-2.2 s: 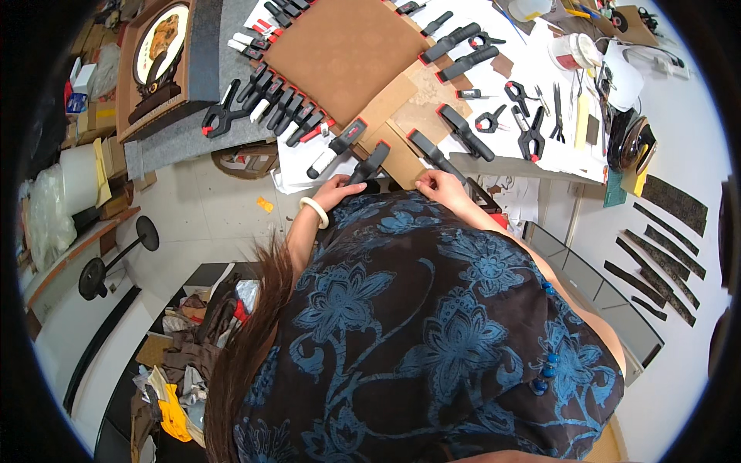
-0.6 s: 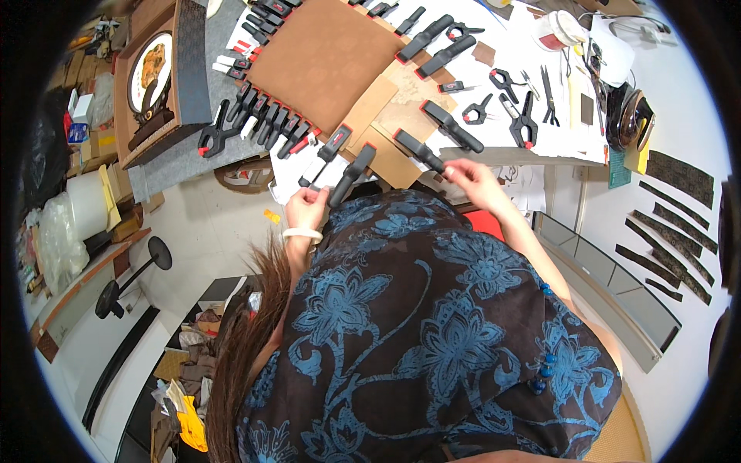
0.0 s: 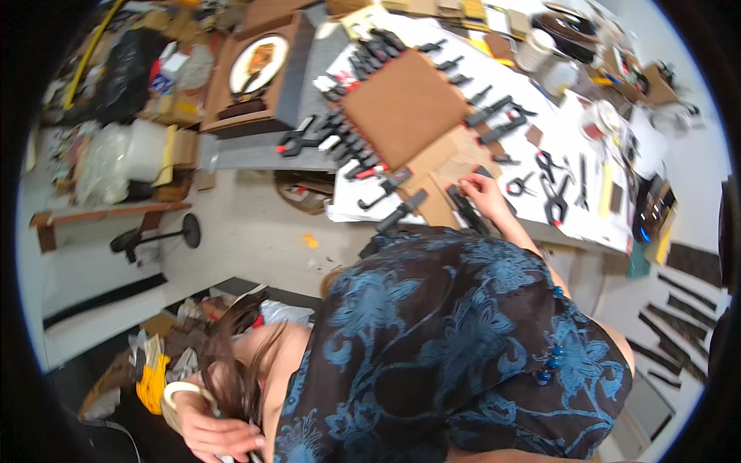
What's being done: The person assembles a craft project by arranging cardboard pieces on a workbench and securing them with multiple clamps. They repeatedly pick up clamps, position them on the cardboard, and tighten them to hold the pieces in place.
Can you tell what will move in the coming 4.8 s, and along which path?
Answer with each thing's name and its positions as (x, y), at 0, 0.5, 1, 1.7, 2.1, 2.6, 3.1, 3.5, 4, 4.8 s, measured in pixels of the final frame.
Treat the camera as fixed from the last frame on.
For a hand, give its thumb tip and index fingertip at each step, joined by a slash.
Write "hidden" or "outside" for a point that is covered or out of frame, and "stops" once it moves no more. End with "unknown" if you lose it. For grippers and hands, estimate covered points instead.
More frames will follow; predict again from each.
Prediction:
left hand: (235, 457)/outside (384, 186)/(372, 183) (435, 185)/(442, 164) (434, 184)/(442, 163) (440, 178)/(445, 160) (444, 183)/(441, 158) (428, 204)/(425, 193) (325, 252)/(318, 243) (330, 299)/(328, 297) (256, 230)/(251, 223)
right hand: (462, 181)/(460, 182) (447, 166)/(445, 150) (450, 164)/(447, 149) (525, 222)/(532, 220) (542, 201)/(547, 197) (562, 174)/(560, 172) (487, 153)/(486, 153) (325, 212)/(318, 212) (310, 201)/(311, 195) (287, 197)/(284, 194)

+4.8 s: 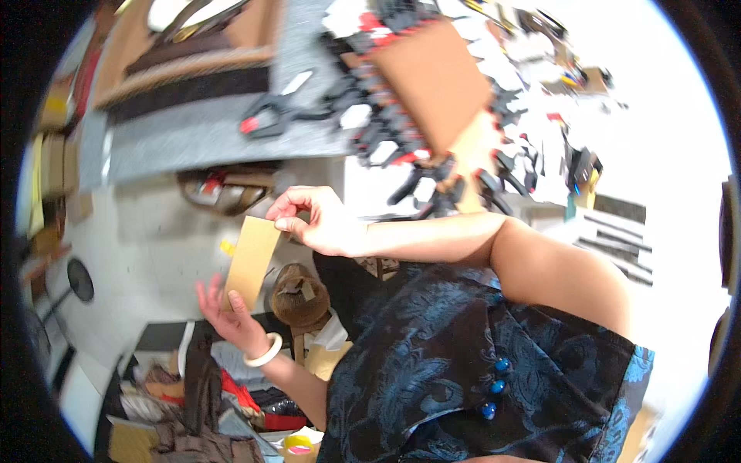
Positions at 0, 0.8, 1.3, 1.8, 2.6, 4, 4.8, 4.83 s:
light tan cardboard strip: (251, 262) (463, 136) (474, 134) (473, 130) (475, 126) (475, 122) (478, 128) (478, 128)
large black spring clamp with red jaws: hidden (472, 103) (470, 107) (473, 107) (475, 107) (480, 106) (503, 100) (503, 100)
large black spring clamp with red jaws: (514, 121) (514, 121) (514, 121) (514, 121) (514, 121) (514, 121) (488, 124) (489, 124)
left hand: (226, 293)/(205, 281) (444, 150)/(433, 149) (469, 161)/(468, 139) (473, 162)/(465, 137) (466, 150)/(478, 130) (472, 141)/(481, 128) (466, 160)/(464, 138) (467, 160)/(465, 138)
right hand: (281, 221)/(273, 218) (497, 105)/(488, 95) (490, 108)/(483, 100) (488, 105)/(484, 98) (489, 104)/(487, 97) (494, 108)/(488, 94) (500, 128)/(492, 117) (499, 127)/(492, 118)

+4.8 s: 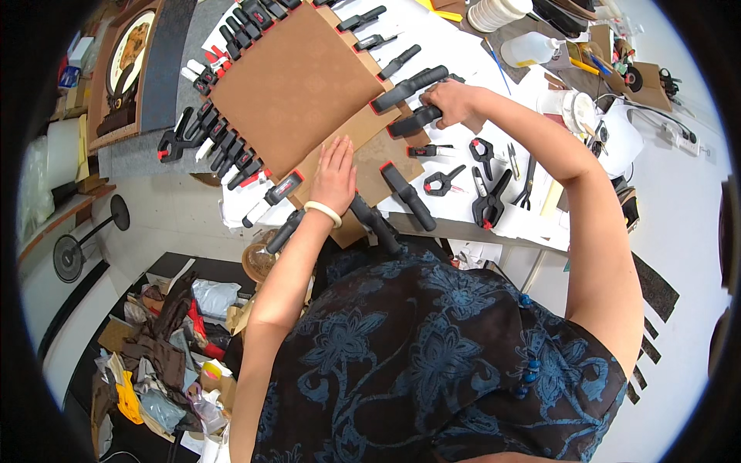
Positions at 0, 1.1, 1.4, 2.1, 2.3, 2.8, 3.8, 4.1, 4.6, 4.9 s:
medium black spring clamp: (483, 153) (483, 153) (483, 153) (488, 139) (455, 164) (439, 150) (380, 216) (377, 221) (444, 188) (429, 163)
left hand: (353, 168)/(351, 143) (355, 171)/(351, 143) (332, 175)/(336, 157) (332, 206)/(329, 210) (338, 197)/(331, 203) (330, 194)/(330, 198) (379, 228)/(372, 210) (367, 224)/(364, 210) (310, 220)/(314, 227) (318, 204)/(323, 207)
right hand: (440, 123)/(434, 109) (435, 126)/(440, 103) (470, 134)/(473, 131) (491, 153)/(502, 145) (477, 175)/(479, 174) (441, 164)/(453, 142) (411, 230)/(400, 206) (399, 258)/(397, 216) (452, 209)/(455, 202) (447, 177)/(446, 175)

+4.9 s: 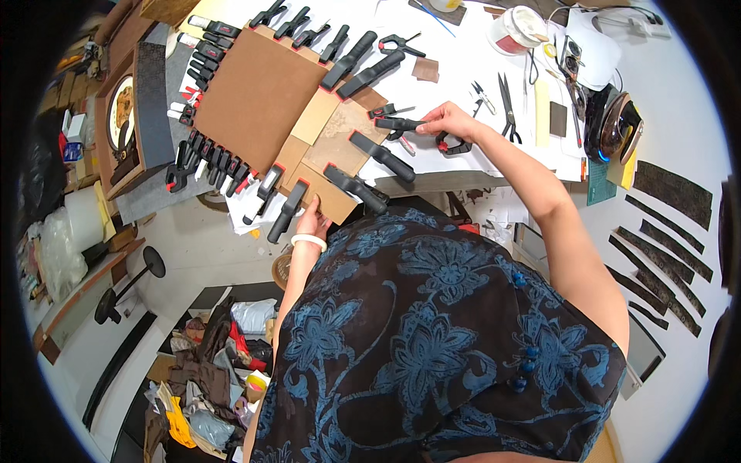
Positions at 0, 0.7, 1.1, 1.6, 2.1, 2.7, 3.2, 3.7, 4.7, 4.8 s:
medium black spring clamp: (398, 124) (393, 140) (394, 134) (421, 92) (384, 95) (438, 73) (439, 80) stops
large black spring clamp with white-taped handle: (456, 141) (456, 141) (456, 141) (456, 141) (456, 141) (456, 141) (459, 134) (447, 212) (375, 245) (366, 244)
left hand: (315, 196)/(322, 198) (316, 191)/(325, 188) (313, 190)/(324, 188) (315, 192)/(323, 189) (318, 196)/(325, 194) (316, 191)/(325, 189) (311, 216)/(319, 217) (313, 196)/(316, 193) (318, 193)/(324, 196) (327, 209)/(337, 214)
right hand: (419, 132)/(420, 132) (412, 149)/(410, 149) (411, 146)/(410, 150) (442, 101)/(445, 95) (406, 92)/(403, 91) (451, 97)/(467, 68) (483, 130)/(471, 111) (450, 229)/(459, 217) (389, 258)/(397, 236) (383, 259)/(389, 235)

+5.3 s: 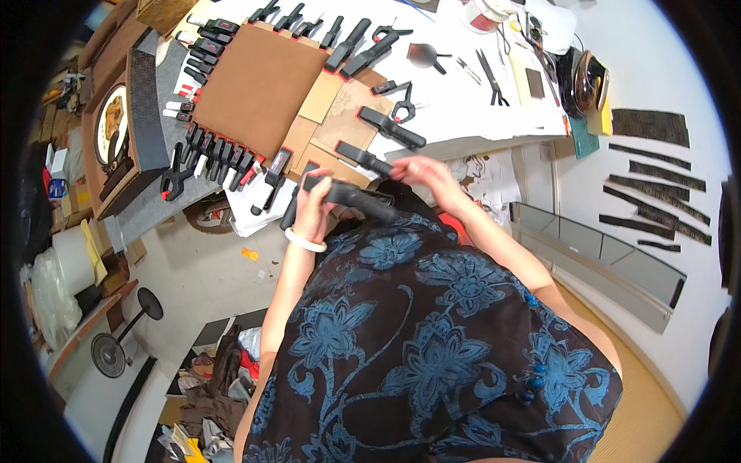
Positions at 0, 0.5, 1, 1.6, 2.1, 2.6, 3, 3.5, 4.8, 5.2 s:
large black spring clamp with white-taped handle: (347, 197) (346, 185) (375, 173) (386, 117) (402, 104) (443, 79) (439, 108) (425, 113) stops
small black spring clamp: (404, 110) (399, 112) (445, 85) stops
left hand: (324, 180)/(330, 170) (309, 172)/(331, 164) (341, 163)/(343, 165) (333, 128)/(321, 115) (322, 132)/(322, 114) (327, 136)/(319, 115) (325, 140)/(315, 118) (325, 137)/(314, 119) (335, 134)/(310, 109) (335, 142)/(316, 120)
right hand: (404, 176)/(397, 160) (402, 121)/(404, 98) (405, 152)/(392, 138) (412, 150)/(395, 147) (430, 136)/(414, 135) (441, 111)/(458, 93) (440, 137)/(458, 113) (433, 144)/(446, 113) (343, 125)/(321, 110) (342, 123)/(318, 110)

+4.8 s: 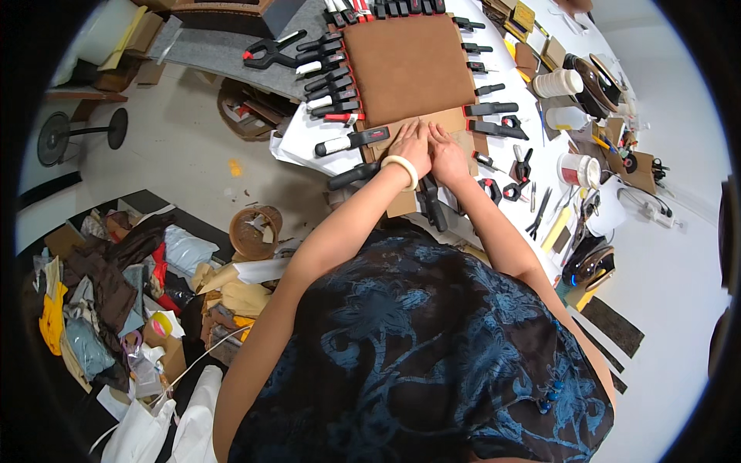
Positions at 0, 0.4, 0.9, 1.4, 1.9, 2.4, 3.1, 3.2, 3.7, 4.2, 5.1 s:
left hand: (421, 153)/(423, 119) (416, 158)/(418, 130) (417, 163)/(418, 135) (415, 155)/(421, 129) (411, 142)/(423, 123) (405, 134)/(404, 123) (406, 128)/(396, 125) (406, 128)/(395, 128) (404, 130)/(395, 130) (402, 130)/(392, 128) (394, 125)/(386, 120)
right hand: (431, 152)/(427, 127) (432, 150)/(426, 125) (430, 148)/(425, 129) (435, 156)/(424, 127) (417, 157)/(417, 126) (453, 170)/(450, 159) (507, 211)/(506, 207) (501, 203)/(501, 198) (489, 192)/(487, 188) (488, 197)/(485, 193) (500, 220)/(500, 217)

